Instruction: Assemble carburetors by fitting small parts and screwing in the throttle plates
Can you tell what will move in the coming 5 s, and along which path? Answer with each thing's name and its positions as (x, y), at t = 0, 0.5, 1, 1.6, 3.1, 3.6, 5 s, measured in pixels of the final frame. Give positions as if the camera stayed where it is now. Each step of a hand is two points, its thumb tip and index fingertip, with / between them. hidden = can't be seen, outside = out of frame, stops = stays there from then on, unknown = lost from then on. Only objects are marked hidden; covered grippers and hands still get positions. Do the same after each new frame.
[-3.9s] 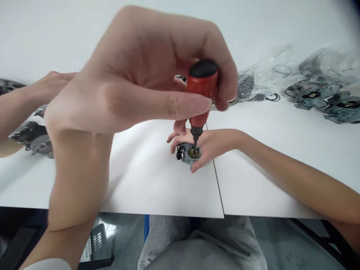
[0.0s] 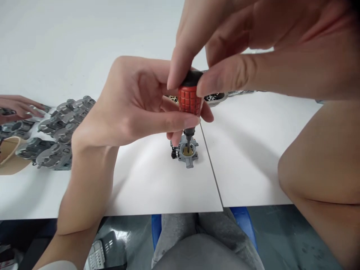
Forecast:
red-handled screwdriver: (190, 114) (191, 115) (183, 114) (184, 120) (179, 115) (178, 120) (174, 117)
left hand: (203, 130)/(207, 118) (207, 123)/(217, 86) (206, 110)/(213, 86) (206, 116)/(206, 88) (189, 91)/(212, 86) (194, 105)/(197, 86) (185, 91)/(206, 79)

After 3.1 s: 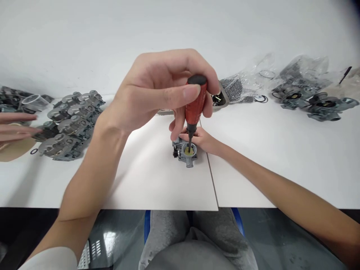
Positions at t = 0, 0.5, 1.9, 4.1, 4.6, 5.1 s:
red-handled screwdriver: (193, 115) (191, 118) (187, 116) (181, 117) (188, 114) (195, 119)
gray carburetor with brass plate: (185, 151) (185, 150) (186, 150) (175, 151) (185, 149) (185, 150)
left hand: (206, 96)/(222, 93) (209, 107)/(208, 92) (202, 95)/(217, 87) (202, 105)/(198, 89) (203, 104)/(196, 83) (211, 125)/(200, 100)

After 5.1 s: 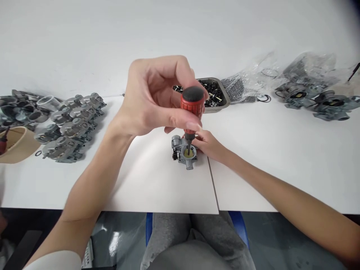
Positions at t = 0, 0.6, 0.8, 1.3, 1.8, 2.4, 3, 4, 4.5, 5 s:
red-handled screwdriver: (191, 124) (192, 123) (192, 124) (193, 118) (193, 120) (203, 122) (197, 121) (164, 111) (175, 124) (176, 124)
gray carburetor with brass plate: (184, 151) (185, 152) (185, 151) (185, 151) (185, 152) (185, 152) (185, 152) (185, 153) (173, 150) (266, 125)
left hand: (207, 131)/(197, 103) (215, 130)/(204, 95) (207, 130)/(199, 105) (220, 115)/(198, 97) (206, 124)/(215, 103) (190, 107)/(187, 98) (222, 127)/(204, 103) (154, 106)/(150, 101) (165, 128)/(163, 125) (164, 127)/(163, 125)
right hand: (185, 137)/(183, 141) (184, 137)/(184, 141) (184, 137)/(184, 141) (184, 136)/(185, 141) (184, 138)/(185, 140) (185, 137)/(183, 137) (184, 137)/(182, 137) (189, 131)/(185, 134) (169, 161)/(172, 143) (262, 123)/(266, 115)

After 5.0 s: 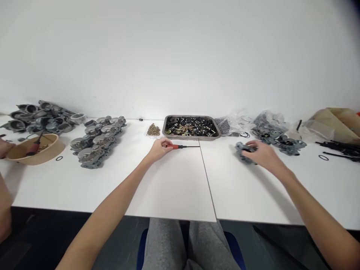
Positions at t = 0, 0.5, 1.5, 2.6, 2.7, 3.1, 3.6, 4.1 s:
gray carburetor with brass plate: (246, 153) (268, 142) (278, 150) (278, 150) (278, 150) hidden hidden hidden
gray carburetor body: (92, 157) (92, 157) (106, 153) (191, 164) (191, 164) (191, 166) (191, 168) (189, 169)
left hand: (174, 147)/(172, 145) (165, 141)/(167, 139) (118, 153)/(103, 145) (176, 139)/(179, 139) (175, 140)/(178, 140) (173, 144)/(172, 143) (175, 147)/(173, 145) (175, 147)/(174, 145)
right hand: (243, 152)/(246, 147) (258, 140)/(260, 134) (196, 152)/(192, 151) (196, 166)/(195, 160) (195, 168)/(194, 161) (191, 171)/(193, 164) (193, 167)/(191, 160) (191, 161)/(189, 161)

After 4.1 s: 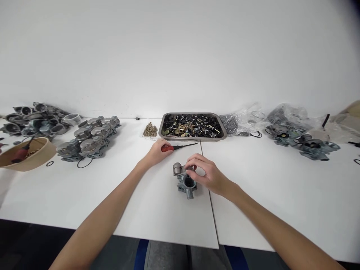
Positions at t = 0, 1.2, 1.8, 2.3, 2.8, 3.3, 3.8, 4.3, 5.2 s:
brass throttle shaft with black lever: hidden hidden hidden hidden hidden (163, 145) (164, 137) (169, 140) (166, 178)
left hand: (172, 150)/(171, 148) (160, 136)/(162, 138) (163, 136)/(161, 131) (158, 134)/(155, 126) (161, 133)/(159, 131) (162, 133)/(159, 131) (164, 135)/(166, 138) (168, 139)/(165, 136) (166, 174)/(162, 175)
right hand: (187, 171)/(185, 170) (180, 122)/(179, 123) (158, 135)/(159, 134) (202, 124)/(202, 124) (203, 127)/(200, 120) (164, 152)/(159, 138) (166, 143)/(164, 127) (171, 131)/(171, 134) (179, 156)/(175, 167)

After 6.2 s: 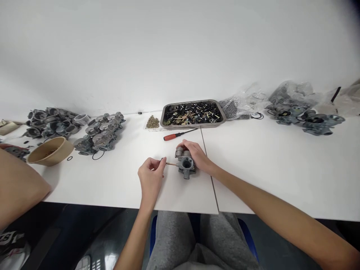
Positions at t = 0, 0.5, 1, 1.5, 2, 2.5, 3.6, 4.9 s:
red-handled screwdriver: (178, 135) (178, 135) (178, 135) (178, 135) (178, 135) (178, 135) (179, 135) (125, 125)
brass throttle shaft with black lever: (169, 164) (177, 162) (177, 165) stops
left hand: (165, 158)/(161, 168) (174, 159)/(171, 170) (175, 163)/(175, 164) (172, 165)/(170, 164) (174, 164)/(174, 164) (167, 146)/(167, 145) (173, 140)/(175, 138) (120, 120)/(118, 125)
right hand: (182, 139)/(178, 151) (183, 139)/(178, 151) (181, 139)/(177, 151) (181, 140)/(178, 151) (181, 140)/(178, 151) (181, 140)/(178, 151) (188, 124)/(186, 123) (184, 116)/(185, 115)

